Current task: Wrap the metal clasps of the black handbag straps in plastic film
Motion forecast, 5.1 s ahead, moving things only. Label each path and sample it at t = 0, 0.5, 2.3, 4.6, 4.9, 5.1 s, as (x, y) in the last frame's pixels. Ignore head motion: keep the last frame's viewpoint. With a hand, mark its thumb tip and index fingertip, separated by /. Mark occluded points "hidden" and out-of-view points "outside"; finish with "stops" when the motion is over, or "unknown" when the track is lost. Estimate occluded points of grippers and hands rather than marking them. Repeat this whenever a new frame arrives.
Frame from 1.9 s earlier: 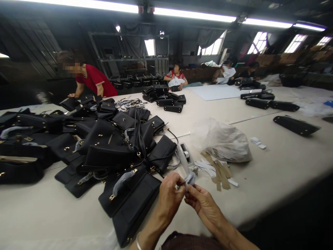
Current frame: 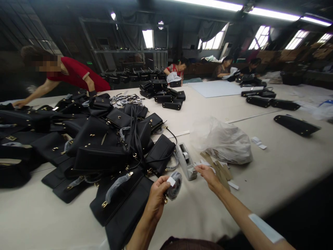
coiled strap in plastic film: (174, 185) (174, 181) (171, 126) hidden hidden hidden
white and brown paper band: (171, 181) (169, 177) (174, 115) hidden hidden hidden
black strap with gold clasps: hidden hidden hidden (186, 197) (188, 201) (190, 191)
left hand: (171, 182)/(171, 180) (169, 178)/(169, 175) (158, 192)/(160, 193) (193, 220)/(196, 223) unknown

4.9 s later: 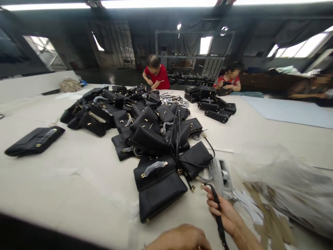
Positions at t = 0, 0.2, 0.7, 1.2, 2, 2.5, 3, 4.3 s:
black strap with gold clasps: (219, 221) (224, 213) (229, 242) outside (223, 239) (240, 235) (237, 234) outside
long translucent plastic film sleeve: (86, 182) (86, 182) (86, 186) (173, 239) (201, 193) (196, 182) (203, 177) (179, 177)
right hand: (209, 191)/(204, 189) (220, 195)/(212, 199) (222, 210)/(213, 209) (212, 214)/(203, 202) (212, 188)/(209, 192) (224, 189)/(217, 189) (215, 193)/(217, 200) (249, 208)/(233, 206)

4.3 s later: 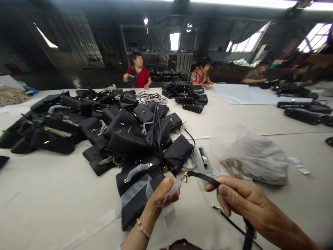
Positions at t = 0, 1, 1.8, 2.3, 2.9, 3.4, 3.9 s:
black strap with gold clasps: (249, 229) (228, 211) (223, 210) (238, 222) (242, 219) (252, 225) (238, 234)
long translucent plastic film sleeve: (136, 189) (138, 187) (140, 187) (144, 184) (144, 185) (146, 186) (148, 185)
left hand: (173, 176)/(174, 192) (189, 190)/(188, 200) (195, 199)/(195, 201) (209, 199)/(210, 200) (200, 202)/(198, 202) (214, 219)/(210, 209) (217, 229)/(218, 215)
right hand: (219, 189)/(209, 191) (209, 202)/(223, 222) (212, 204)/(218, 220) (212, 205)/(211, 212) (224, 204)/(226, 215) (236, 215)/(242, 228) (219, 204)/(211, 219)

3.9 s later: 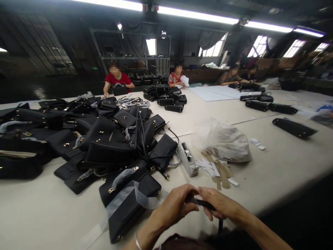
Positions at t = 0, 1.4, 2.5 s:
black strap with gold clasps: (213, 208) (283, 216) outside
long translucent plastic film sleeve: (133, 187) (222, 213) outside
right hand: (197, 187)/(193, 203) (260, 184)/(266, 194) outside

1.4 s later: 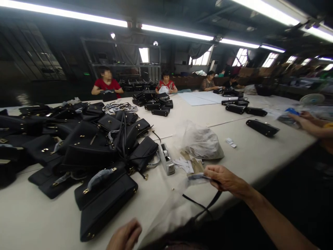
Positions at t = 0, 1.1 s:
black strap with gold clasps: (216, 194) (265, 217)
long translucent plastic film sleeve: (174, 198) (262, 217)
right hand: (203, 171)/(210, 180) (277, 217)/(282, 224)

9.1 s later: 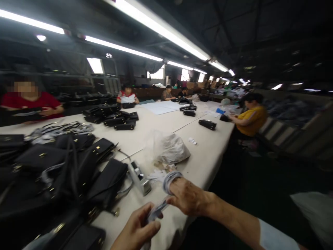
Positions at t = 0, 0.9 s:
black strap with gold clasps: (170, 185) (160, 165)
long translucent plastic film sleeve: (169, 186) (159, 167)
right hand: (164, 205)/(166, 199) (160, 163)/(153, 163)

